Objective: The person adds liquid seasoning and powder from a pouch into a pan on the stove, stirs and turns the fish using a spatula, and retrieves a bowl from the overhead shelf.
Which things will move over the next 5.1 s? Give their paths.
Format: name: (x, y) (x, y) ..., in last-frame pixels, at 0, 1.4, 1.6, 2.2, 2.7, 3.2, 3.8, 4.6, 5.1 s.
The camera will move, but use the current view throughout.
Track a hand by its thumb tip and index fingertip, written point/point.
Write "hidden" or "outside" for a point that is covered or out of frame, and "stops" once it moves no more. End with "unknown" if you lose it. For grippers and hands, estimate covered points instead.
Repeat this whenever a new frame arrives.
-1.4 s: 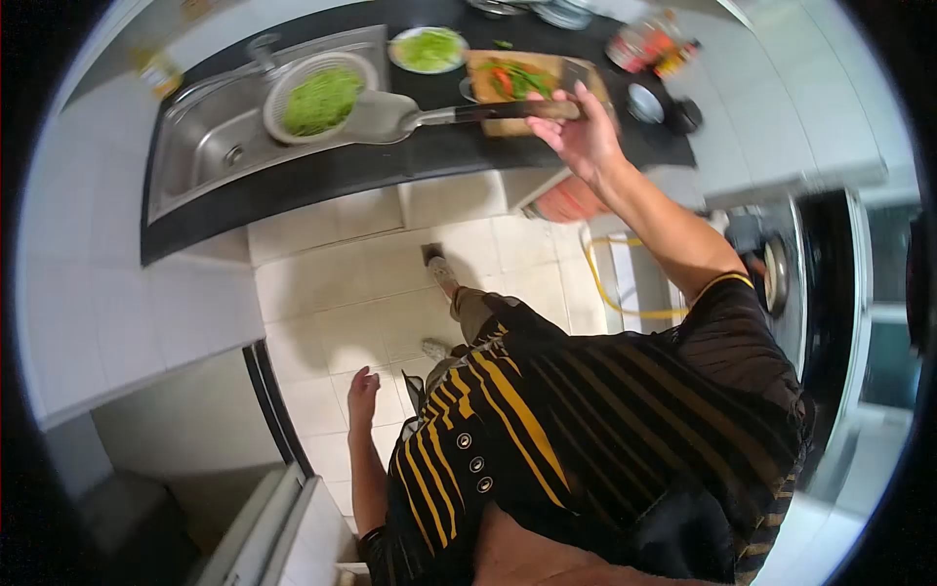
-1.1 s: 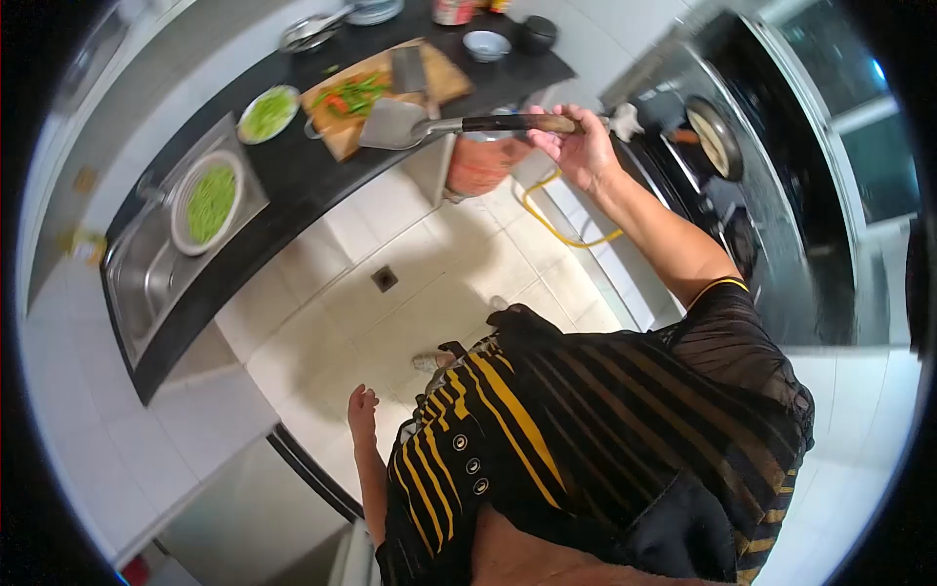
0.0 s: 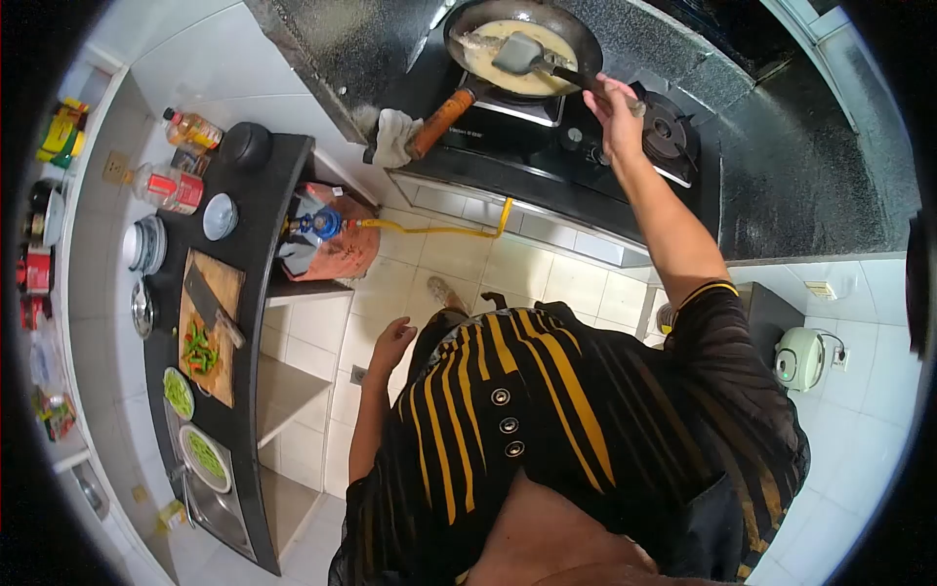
metal spatula with wooden handle: (564, 73) (607, 24) (618, 40) (623, 32) (608, 42) (616, 53) (611, 28) (591, 48) (577, 24)
left hand: (414, 330)/(408, 320) (399, 237)/(394, 232) (402, 250)/(397, 246) (416, 246)/(408, 244) (409, 258)/(402, 255) (405, 267)/(398, 264) stops
right hand: (609, 85)/(604, 82) (647, 48)/(642, 43) (644, 60)/(641, 58) (654, 50)/(649, 48) (666, 61)/(657, 59) (668, 67)/(660, 67) (652, 42)/(648, 40) (622, 48)/(616, 50) (596, 45)/(595, 40)

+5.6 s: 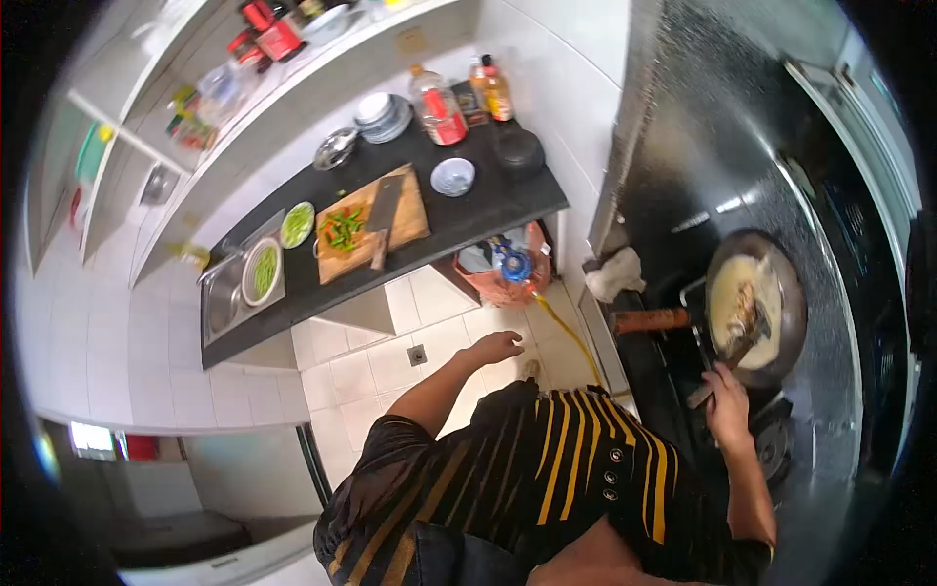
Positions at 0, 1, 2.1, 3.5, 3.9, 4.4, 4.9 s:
yellow seasoning pouch: hidden (184, 109) (202, 96) (171, 174) (320, 204) (451, 205) (440, 219)
small white screw cap: hidden hidden (189, 84) (157, 128) (399, 184) (528, 234) (497, 237)
left hand: (521, 350)/(517, 338) (194, 154)/(196, 153) (206, 113)/(205, 107) (186, 171)/(196, 166) (350, 223)/(362, 248) (429, 253)/(449, 243) (416, 259)/(440, 261)
right hand: (714, 392)/(710, 377) (470, 306)/(470, 307) (404, 274)/(405, 279) (392, 254)/(400, 259) (359, 228)/(359, 230) (508, 238)/(507, 235) (493, 248)/(503, 223)

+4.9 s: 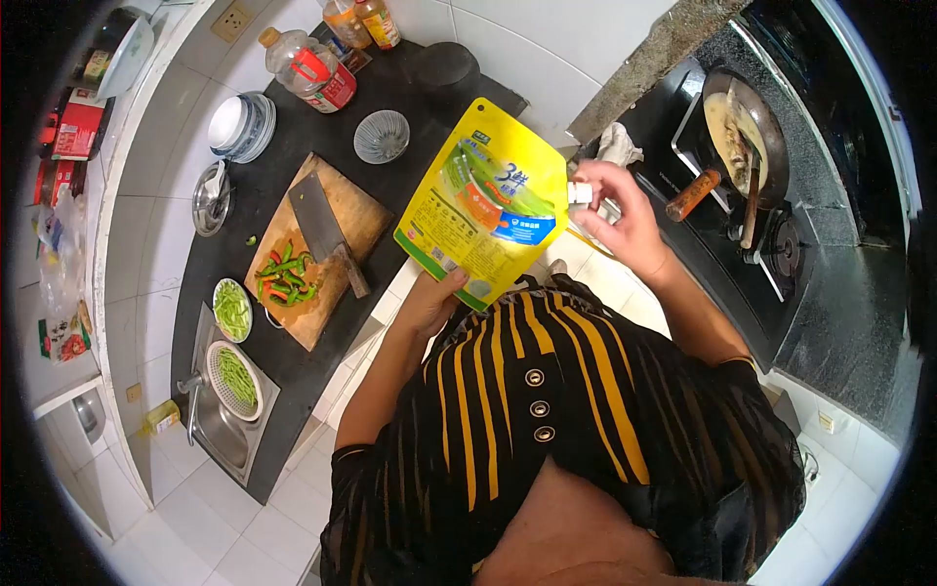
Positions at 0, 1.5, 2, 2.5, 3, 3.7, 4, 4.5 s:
yellow seasoning pouch: (483, 204) (791, 120) (779, 119) (769, 109) (793, 125) (778, 116) (777, 114) (780, 126)
small white screw cap: (581, 192) (745, 278) (743, 281) (747, 280) (771, 163) (757, 157) stops
left hand: (465, 269)/(473, 247) (760, 129)/(751, 117) (749, 127)/(738, 117) (735, 120)/(724, 109) (763, 140)/(751, 123) (742, 135)/(732, 121) (741, 132)/(730, 119) (745, 138)/(735, 126)
right hand: (580, 207)/(583, 172) (744, 283)/(745, 273) (742, 286)/(742, 277) (747, 284)/(744, 275) (774, 156)/(769, 163) (759, 152)/(753, 159) stops

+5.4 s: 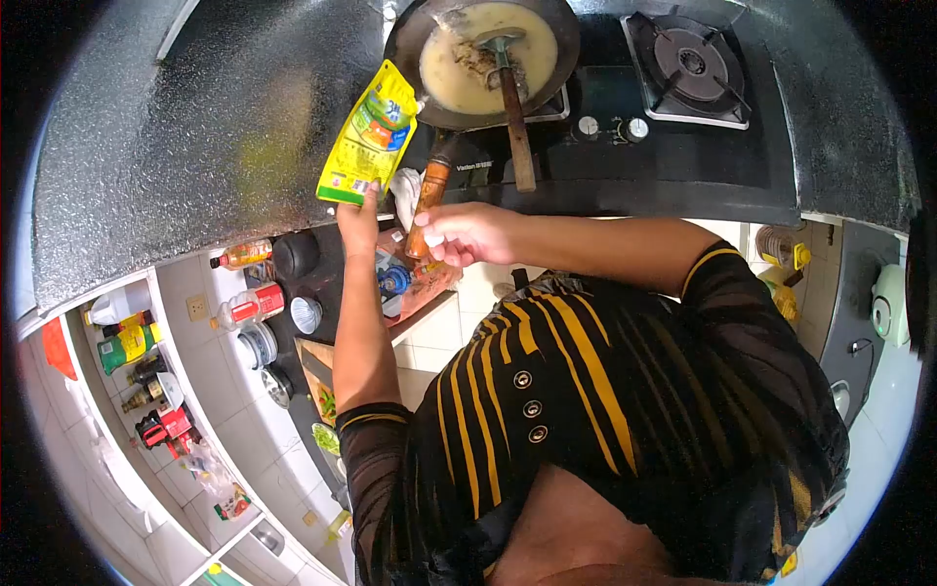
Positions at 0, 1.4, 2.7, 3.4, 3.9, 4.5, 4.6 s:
yellow seasoning pouch: (370, 135) (362, 138) (343, 446) (327, 428) (316, 422) (243, 534) (229, 529)
small white screw cap: (433, 236) (462, 249) (331, 446) (299, 423) (297, 371) (214, 538) (204, 534)
left hand: (374, 184)/(368, 180) (371, 186)/(368, 180) (373, 466)/(370, 457) (361, 447)/(355, 439) (351, 433)/(344, 424) (256, 532)/(253, 527) (240, 526)/(236, 524)
right hand: (427, 228)/(414, 226) (456, 243)/(450, 249) (318, 448)/(337, 440) (287, 419)/(304, 419) (322, 420)/(327, 417) (297, 454)/(299, 451) (310, 447)/(314, 443)

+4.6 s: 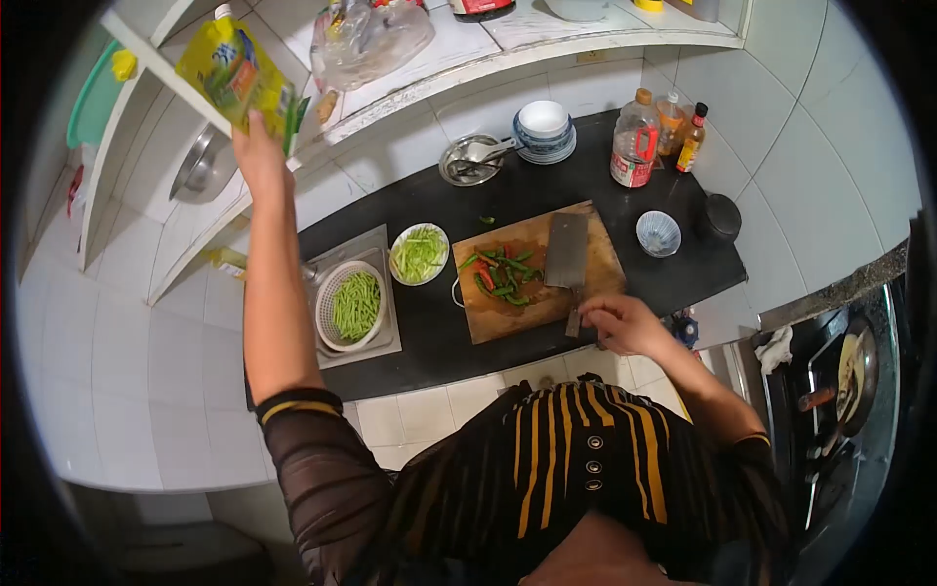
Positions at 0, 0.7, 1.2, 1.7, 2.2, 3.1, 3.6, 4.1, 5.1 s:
metal spatula with wooden handle: (836, 432) (836, 432) (836, 432) (875, 426) (847, 415) (856, 431) (869, 387) (880, 430) (879, 435)
left hand: (256, 112)/(255, 100) (311, 128)/(291, 116) (675, 346)/(674, 332) (749, 359)/(750, 355) (772, 339)/(772, 340) (783, 367)/(782, 367) (801, 384)/(796, 386) (821, 396)/(813, 395) (823, 381)/(816, 381)
right hand: (594, 316)/(583, 314) (725, 345)/(718, 340) (835, 456)/(841, 432) (876, 438)/(880, 433) (846, 440)/(850, 438) unknown

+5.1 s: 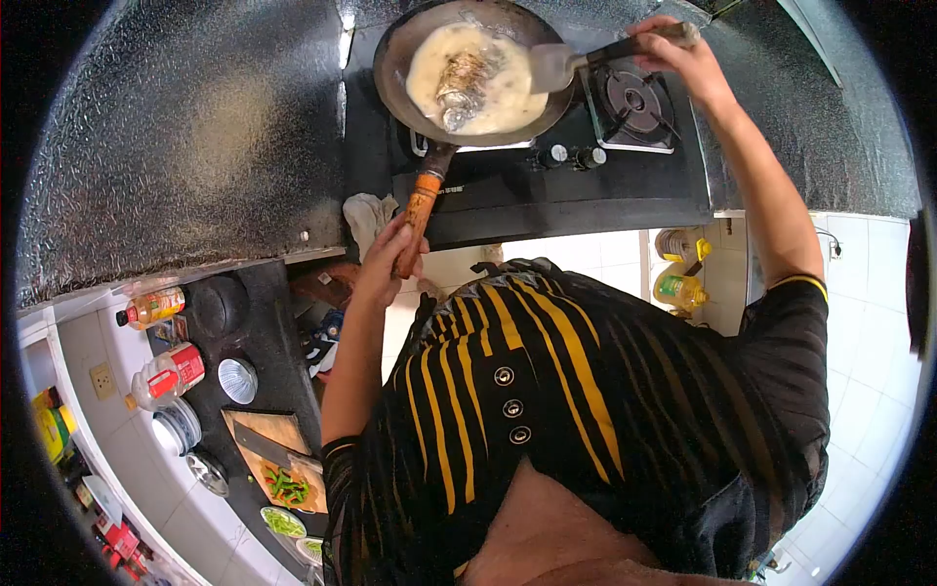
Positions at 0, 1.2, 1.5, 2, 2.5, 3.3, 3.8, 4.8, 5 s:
metal spatula with wooden handle: (603, 54) (496, 4) (518, 40) (568, 15) (602, 31) (563, 59) (547, 38) (461, 102) (456, 129)
whole fish: (463, 84) (463, 84) (463, 84) (463, 84) (463, 84) (467, 79) (461, 79) (434, 104) (433, 100)
right hand: (646, 36)/(636, 31) outside (557, 8)/(551, 4) outside outside/(632, 8) (615, 41)/(602, 43) (611, 3)/(595, 8) (496, 158)/(492, 143) (496, 216)/(490, 199)

